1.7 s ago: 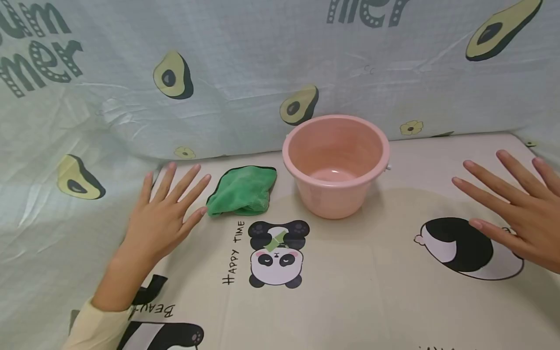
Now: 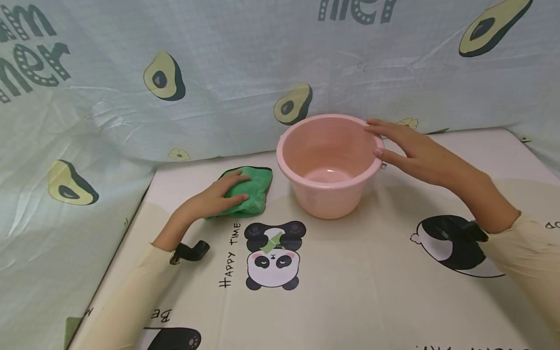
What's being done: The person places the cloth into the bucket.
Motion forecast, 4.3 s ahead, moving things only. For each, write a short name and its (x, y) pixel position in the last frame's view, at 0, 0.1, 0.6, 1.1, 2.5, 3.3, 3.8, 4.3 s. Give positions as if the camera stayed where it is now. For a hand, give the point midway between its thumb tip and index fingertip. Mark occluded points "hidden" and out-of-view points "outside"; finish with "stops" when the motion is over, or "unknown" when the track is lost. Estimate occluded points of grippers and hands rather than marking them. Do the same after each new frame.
green cloth: (245, 191) (245, 191) (248, 192) (253, 193) (239, 166) (247, 146) (255, 142) (274, 124)
left hand: (245, 186) (246, 187) (252, 196) (257, 199) (248, 167) (256, 148) (262, 141) (282, 128)

